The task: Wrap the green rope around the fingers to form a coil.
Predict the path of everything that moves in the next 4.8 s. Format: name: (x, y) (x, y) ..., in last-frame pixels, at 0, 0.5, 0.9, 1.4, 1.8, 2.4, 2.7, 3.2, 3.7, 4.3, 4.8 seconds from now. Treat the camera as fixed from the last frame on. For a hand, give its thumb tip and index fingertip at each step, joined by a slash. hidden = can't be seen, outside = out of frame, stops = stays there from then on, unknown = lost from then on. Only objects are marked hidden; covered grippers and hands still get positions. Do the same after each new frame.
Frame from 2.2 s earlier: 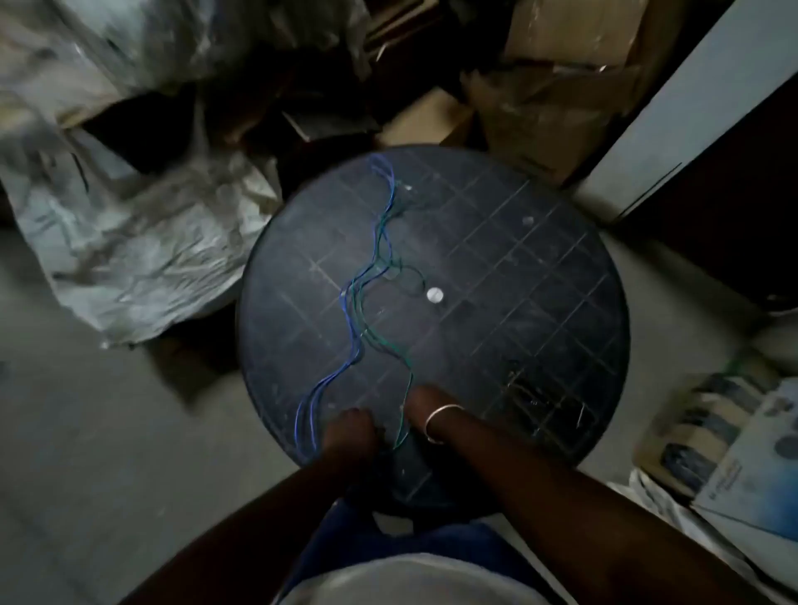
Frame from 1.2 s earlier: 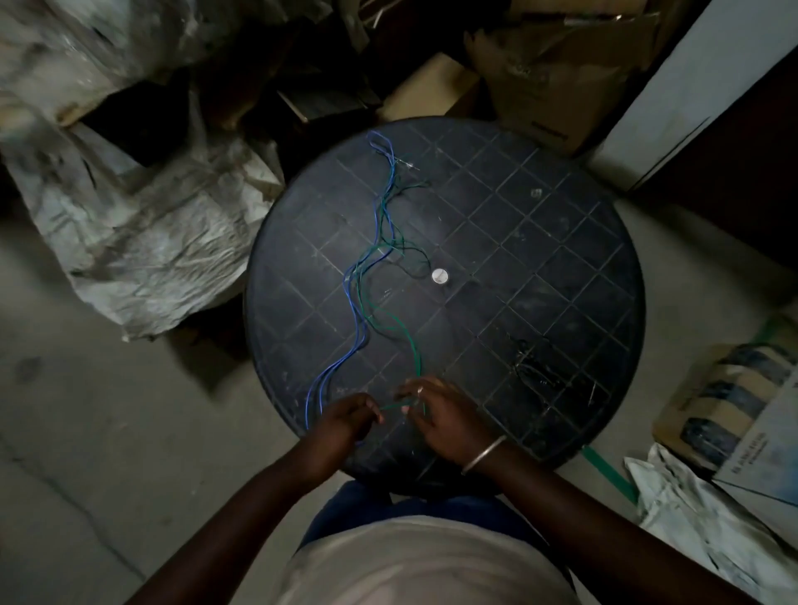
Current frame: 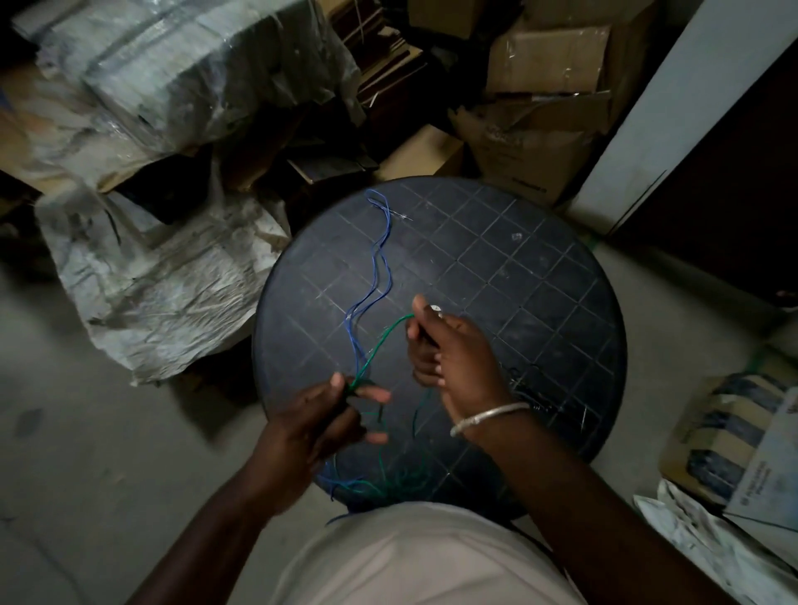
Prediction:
green rope: (378, 348) (329, 385) (386, 347) (353, 373) (360, 408) (345, 372) (347, 405) (356, 394) (241, 327) (393, 369) (366, 381)
left hand: (354, 380)/(391, 396) (299, 312)/(325, 290) (356, 379)/(388, 379) (336, 329)/(376, 303) (336, 370)/(365, 369) (329, 328)/(366, 303) (345, 353)/(367, 364) (322, 355)/(386, 351) (187, 266)/(235, 240) (297, 373)/(313, 404) (353, 367)/(343, 396)
right hand: (415, 300)/(413, 336) (365, 431)/(375, 476) (427, 328)/(413, 351) (373, 409)/(377, 457) (425, 367)/(426, 391) (380, 418)/(382, 452) (377, 432)/(389, 459) (403, 371)/(415, 393) (421, 443)/(453, 485) (683, 269)/(677, 307) (450, 305)/(437, 337)

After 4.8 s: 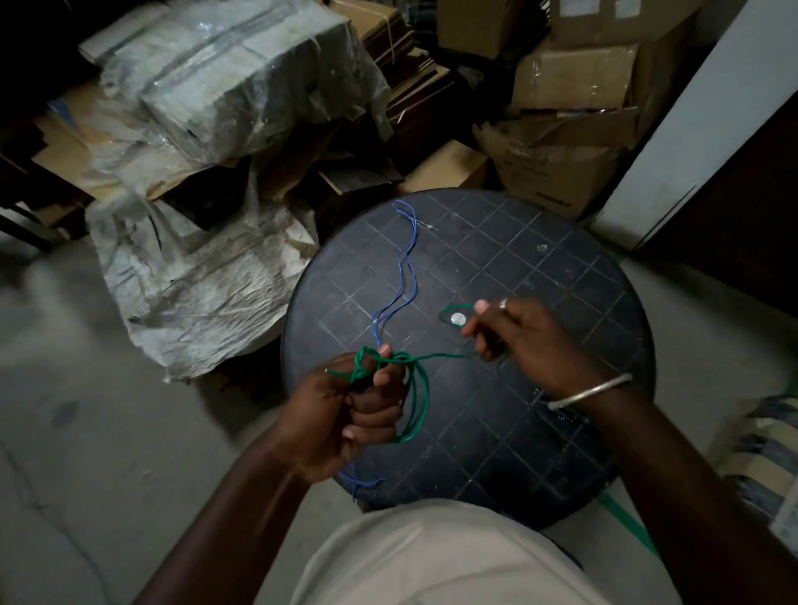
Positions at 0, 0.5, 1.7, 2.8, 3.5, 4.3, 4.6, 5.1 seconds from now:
green rope: (405, 372) (417, 381) (440, 365) (410, 353) (390, 350) (387, 366) (389, 348) (423, 382)
left hand: (396, 356)/(389, 381) (409, 361)/(397, 377) (432, 362)/(427, 399) (389, 332)/(406, 355) (377, 314)/(403, 290) (390, 344)/(411, 308) (359, 321)/(384, 305) (403, 353)/(446, 350)
right hand: (484, 305)/(470, 336) (431, 341)/(456, 369) (484, 342)/(465, 338) (443, 353)/(449, 361) (439, 400)/(436, 413) (479, 386)/(475, 409) (503, 410)/(476, 414) (455, 352)/(456, 358)

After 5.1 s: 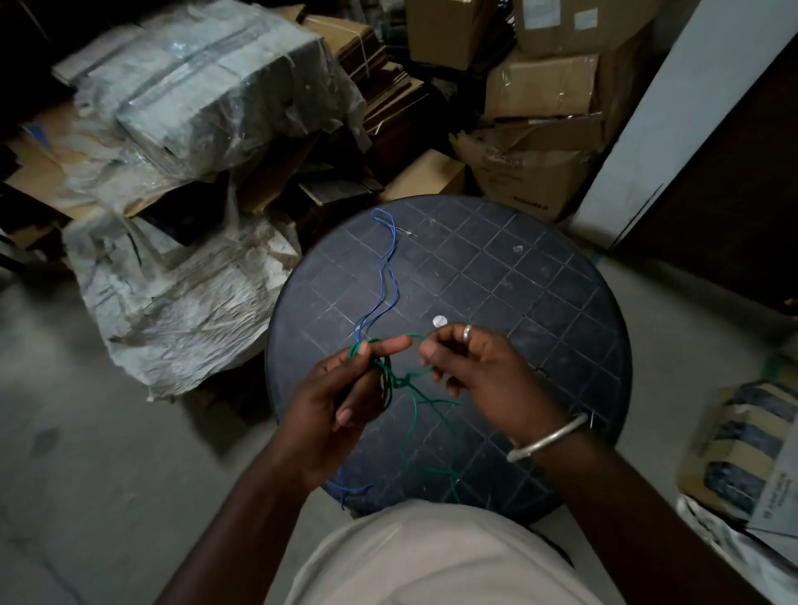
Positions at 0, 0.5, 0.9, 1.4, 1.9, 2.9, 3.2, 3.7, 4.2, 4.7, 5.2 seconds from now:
green rope: (393, 378) (379, 366) (377, 363) (423, 373) (369, 346) (399, 378) (405, 373) (415, 371) (437, 405) (357, 321) (420, 385)
left hand: (372, 350)/(414, 345) (358, 343)/(389, 326) (355, 338)/(389, 322) (413, 365)/(424, 395) (376, 329)/(393, 307) (391, 351)/(394, 368) (391, 347)/(414, 348) (401, 345)/(434, 338) (434, 375)/(462, 372) (375, 326)/(395, 319) (363, 316)/(483, 386)
right hand: (424, 347)/(424, 353) (450, 318)/(454, 302) (419, 363)/(430, 395) (463, 306)/(456, 324) (405, 423)/(409, 438) (515, 318)/(515, 326) (515, 383)/(511, 353) (462, 355)/(440, 333) (436, 352)/(433, 319) (426, 434)/(447, 465) (491, 314)/(489, 332)

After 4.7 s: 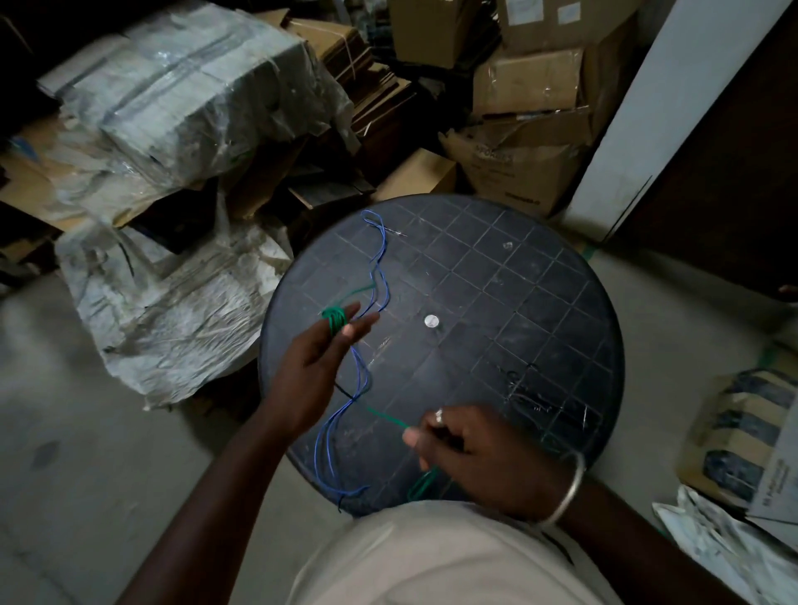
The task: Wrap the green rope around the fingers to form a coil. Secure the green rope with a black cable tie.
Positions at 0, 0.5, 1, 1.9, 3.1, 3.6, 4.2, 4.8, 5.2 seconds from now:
green rope: (335, 324) (398, 386) (342, 345) (363, 347) (376, 379) (383, 388) (432, 426) (416, 435) (429, 438)
left hand: (354, 329)/(376, 321) (332, 320)/(459, 385) (367, 360)/(371, 313) (295, 309)/(382, 308) (381, 351)/(400, 346) (364, 357)/(394, 405) (418, 403)/(413, 437) (401, 414)/(390, 451) (399, 416)/(403, 444)
right hand: (405, 435)/(426, 465) (471, 312)/(469, 330) (417, 446)/(411, 449) (426, 453)/(405, 440) (408, 442)/(414, 434) (478, 377)/(477, 379) (500, 390)/(508, 392) (487, 338)/(477, 366) (499, 402)/(492, 396)

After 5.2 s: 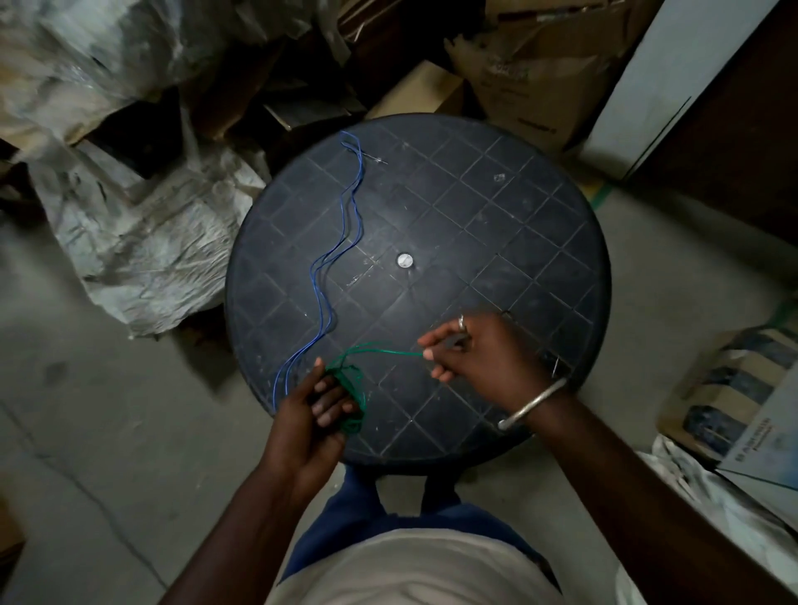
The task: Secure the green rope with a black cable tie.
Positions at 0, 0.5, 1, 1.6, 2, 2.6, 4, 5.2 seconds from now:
green rope: (350, 387) (333, 388) (374, 378) (370, 423) (359, 411) (332, 350) (271, 310) (293, 290)
black cable tie: hidden hidden hidden (463, 326) (449, 321) (402, 331) (295, 324) (289, 304)
left hand: (323, 362)/(318, 392) (331, 370)/(355, 375) (378, 384)/(389, 392) (346, 386)/(334, 431) (337, 379)/(322, 417) (297, 309)/(311, 366) (248, 292)/(239, 324) (261, 245)/(269, 280)
right hand: (434, 353)/(427, 346) (392, 425)/(375, 421) (411, 348)/(420, 354) (464, 337)/(464, 340) (448, 327)/(459, 306) (418, 328)/(433, 313) (293, 323)/(313, 326) (279, 306)/(298, 313)

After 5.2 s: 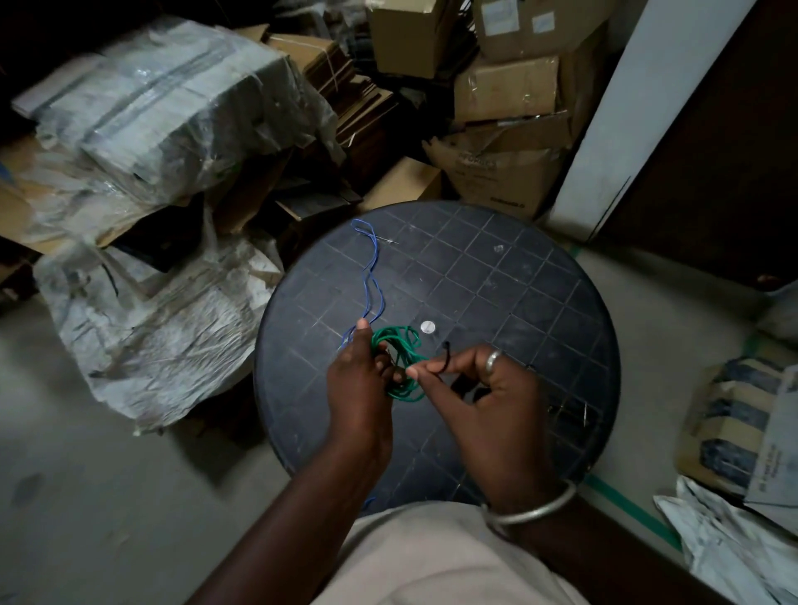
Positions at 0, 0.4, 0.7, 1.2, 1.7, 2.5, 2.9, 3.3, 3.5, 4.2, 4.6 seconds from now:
green rope: (398, 358) (393, 352) (409, 356) (410, 357) (420, 391) (398, 406) (401, 405) (401, 409) (399, 409) (402, 412) (406, 415)
black cable tie: (421, 368) (405, 387) (407, 378) (395, 379) (419, 350) (422, 361) (419, 369) (419, 373) (418, 374) (417, 374) (405, 358)
left hand: (365, 322)/(379, 351) (372, 334)/(379, 358) (404, 334)/(411, 344) (394, 329)/(405, 326) (404, 324)/(410, 322) (404, 362)/(399, 355) (405, 362)/(402, 356) (407, 365)/(403, 358) (404, 365)/(401, 358) (404, 367)/(400, 361) (398, 361)/(400, 354)
right hand: (413, 370)/(431, 374) (417, 373)/(429, 388) (423, 379)/(425, 396) (412, 383)/(415, 372) (431, 324)/(436, 325) (437, 347)/(436, 338) (434, 345)/(432, 334) (430, 349)/(428, 338) (434, 346)/(432, 336) (426, 355)/(429, 346) (417, 368)/(416, 358)

